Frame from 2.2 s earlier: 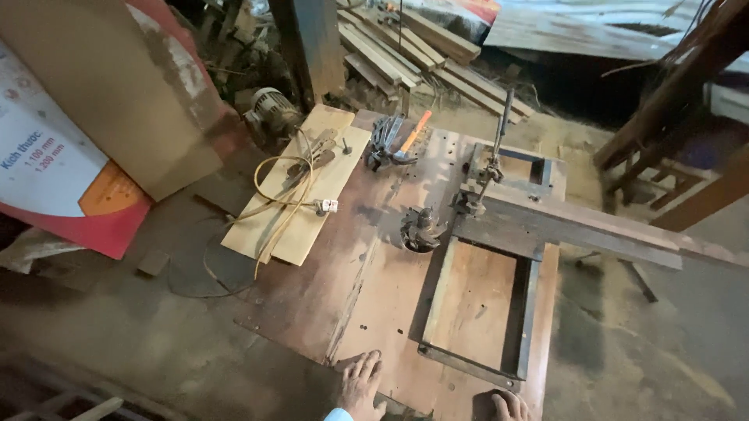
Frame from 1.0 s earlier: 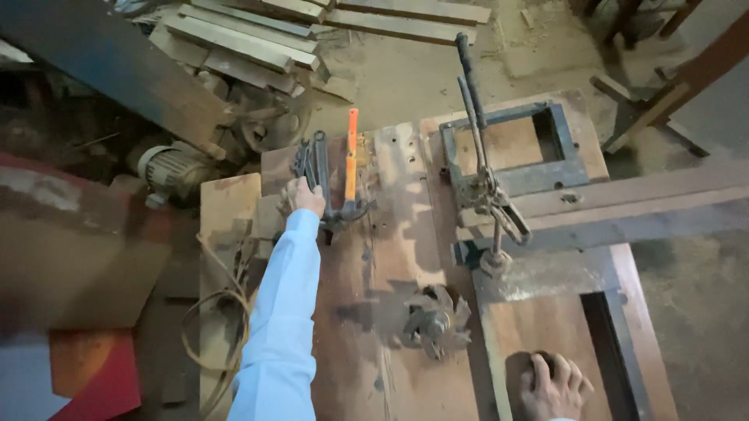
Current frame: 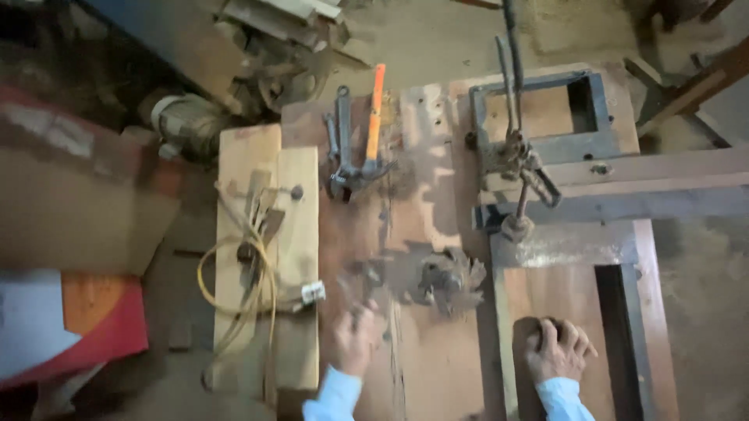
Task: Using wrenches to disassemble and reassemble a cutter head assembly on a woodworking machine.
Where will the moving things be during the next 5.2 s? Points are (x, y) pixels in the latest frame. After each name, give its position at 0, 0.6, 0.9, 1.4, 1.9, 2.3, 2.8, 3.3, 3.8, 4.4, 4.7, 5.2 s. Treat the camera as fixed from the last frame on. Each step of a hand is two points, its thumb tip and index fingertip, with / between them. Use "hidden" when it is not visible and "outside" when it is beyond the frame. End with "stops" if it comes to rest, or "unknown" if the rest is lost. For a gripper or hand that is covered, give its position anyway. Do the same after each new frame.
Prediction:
large adjustable wrench: (344, 138) (344, 138) (344, 138) (344, 138) (344, 138) (340, 132) (299, 153) outside outside (419, 382) (424, 364) (422, 358)
dark double open-end wrench: (367, 298) outside (503, 411) outside (534, 392) (537, 401) (535, 394) (543, 384) outside (478, 416) (464, 417) outside
slim combination wrench: (353, 302) outside outside (370, 401) stops
left hand: (364, 309)/(376, 307) outside (394, 405)/(399, 406) (362, 361)/(362, 351) (339, 171)/(340, 175) (348, 158)/(331, 156) (323, 184)/(314, 177) outside/(366, 416) outside (422, 396)/(437, 370) (430, 370)/(440, 338) (424, 369)/(430, 331)
right hand: (535, 341)/(541, 326) (444, 415)/outside (514, 394)/(511, 404) (531, 404)/(535, 411) (530, 363)/(530, 375) (533, 369)/(529, 384) (530, 364)/(528, 378) (543, 373)/(537, 369) outside outside/(489, 405) outside/(471, 416) (455, 396)/(454, 378)

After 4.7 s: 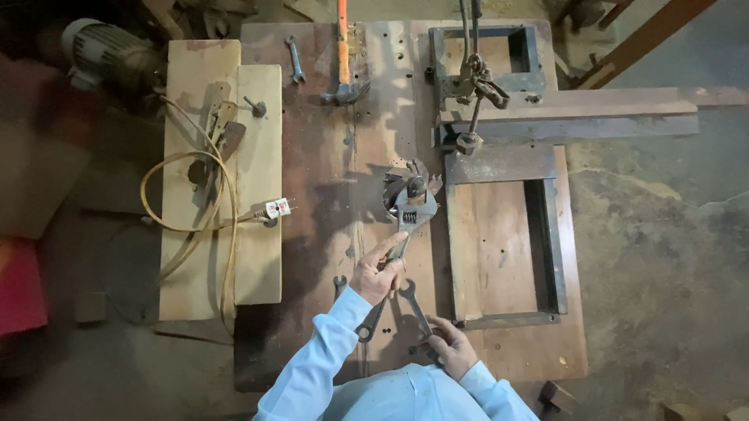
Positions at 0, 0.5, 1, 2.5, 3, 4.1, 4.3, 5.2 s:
large adjustable wrench: (392, 260) (392, 255) (399, 265) (389, 250) (385, 244) (388, 251) (385, 254) (427, 273)
dark double open-end wrench: (420, 318) (407, 326) (407, 326) (407, 326) (407, 326) (407, 326) (407, 326) (388, 335)
left hand: (398, 262)/(407, 234) (394, 260)/(399, 226) (390, 294)/(381, 259) (375, 264)/(379, 237) (375, 255)/(378, 232) (374, 277)/(369, 270) (367, 303)/(369, 299) (380, 343)/(377, 332)
right hand: (431, 337)/(425, 320) (415, 295)/(413, 284) (397, 232)/(396, 235) (402, 210)/(403, 217) (401, 205)/(401, 212) (398, 209)/(393, 219) (388, 220)/(383, 226) (421, 239)/(422, 255)

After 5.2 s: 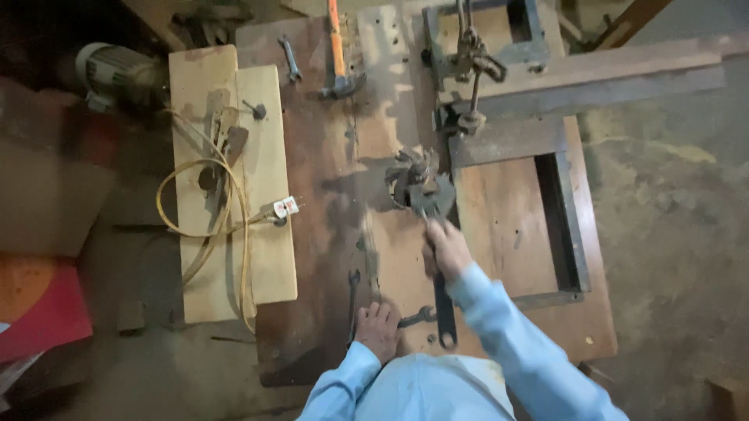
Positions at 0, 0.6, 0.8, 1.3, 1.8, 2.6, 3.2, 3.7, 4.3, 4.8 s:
large adjustable wrench: (439, 257) (489, 313) (482, 324) (474, 325) (461, 331) (449, 304) (443, 280) (442, 245) (427, 242) (426, 241)
dark double open-end wrench: (405, 322) (381, 328) (425, 321) (402, 306) (414, 328) (400, 295) (395, 271) (364, 272) (366, 279) (374, 280)
left hand: (397, 329)/(393, 319) (391, 324)/(390, 319) (419, 334)/(424, 316) (389, 312)/(403, 304) (405, 331)/(413, 326) (418, 307)/(410, 306) (414, 281)/(408, 277) (380, 279)/(380, 268) (380, 288)/(380, 276) (375, 286)/(382, 282)
right hand: (429, 223)/(431, 239) (477, 271)/(476, 304) (468, 288)/(475, 327) (464, 314)/(480, 344) (459, 331)/(476, 355) (434, 312)/(434, 311) (426, 285)/(436, 286) (428, 195)/(429, 206) (416, 189)/(419, 201) (418, 190)/(418, 201)

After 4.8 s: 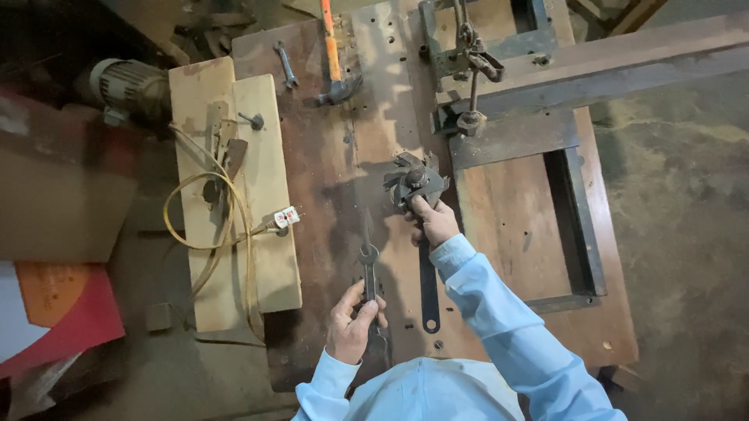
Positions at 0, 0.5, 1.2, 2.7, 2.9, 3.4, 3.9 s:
large adjustable wrench: (427, 248) (427, 251) (443, 249) (457, 234) (461, 230) (462, 228) (437, 246)
dark double open-end wrench: (372, 292) (367, 287) (369, 263) (387, 212) (381, 201) (382, 192) (385, 228)
left hand: (373, 299)/(380, 294) (371, 291)/(375, 284) (377, 268)/(381, 264) (384, 227)/(384, 208) (376, 216)/(377, 195) (379, 198)/(381, 187) (386, 241)/(382, 234)
right hand: (416, 196)/(417, 208) (414, 194)/(418, 208) (416, 197)/(423, 205) (428, 194)/(432, 202) (428, 191)/(433, 201) (429, 191)/(435, 200) (419, 203)/(418, 207)

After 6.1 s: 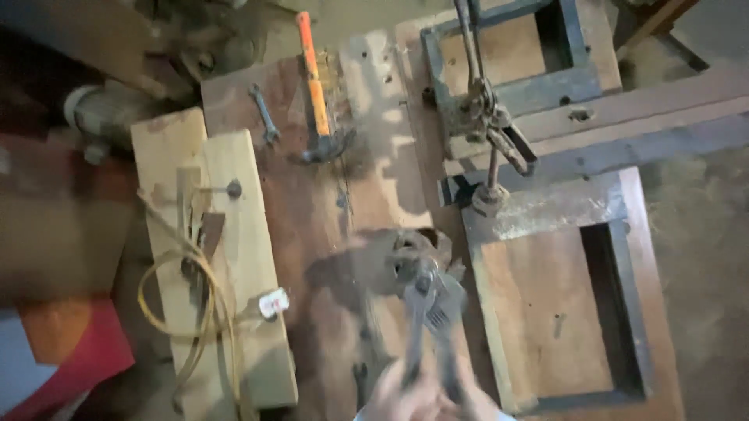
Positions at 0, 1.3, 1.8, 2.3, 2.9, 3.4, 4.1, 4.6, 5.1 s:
large adjustable wrench: (446, 345) (449, 415) stops
dark double open-end wrench: (415, 333) (357, 392) stops
bladed cutter head with spindle nut: (424, 262) (419, 267) (413, 264) (410, 272) stops
left hand: (395, 351)/(443, 378) (344, 401)/(332, 388) (327, 405)/(315, 397) (323, 408)/(312, 400) (314, 416)/(307, 407) (317, 411)/(307, 403) stops
right hand: (475, 353)/(455, 385) (406, 256)/(451, 254) (421, 269)/(423, 233) (418, 271)/(424, 253) (404, 278)/(412, 239) (398, 282)/(402, 236) (406, 273)/(408, 255) (415, 274)/(404, 257) (414, 273)/(403, 253)

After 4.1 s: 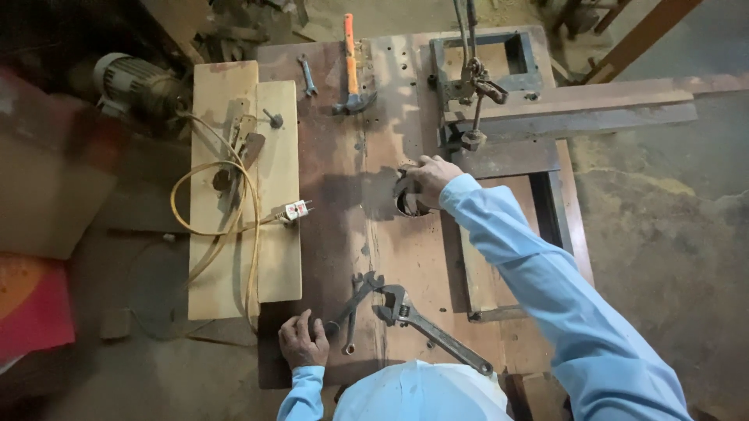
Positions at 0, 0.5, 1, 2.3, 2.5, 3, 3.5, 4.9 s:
bladed cutter head with spindle nut: (413, 187) (413, 188) (413, 188) (414, 188) (414, 187) (426, 191) (432, 188) (439, 188)
left hand: (316, 319)/(308, 311) (315, 320)/(308, 311) (315, 318)/(308, 311) (324, 305)/(318, 299) (360, 269)/(361, 261) (429, 181)/(420, 178) (425, 184)/(423, 173) (436, 172)/(426, 166)
right hand: (412, 188)/(414, 178) (420, 187)/(410, 180) (418, 189)/(410, 178) (410, 190)/(420, 177) (418, 191)/(412, 172) (468, 213)/(463, 199) (497, 261)/(495, 258) (493, 260)/(492, 257)

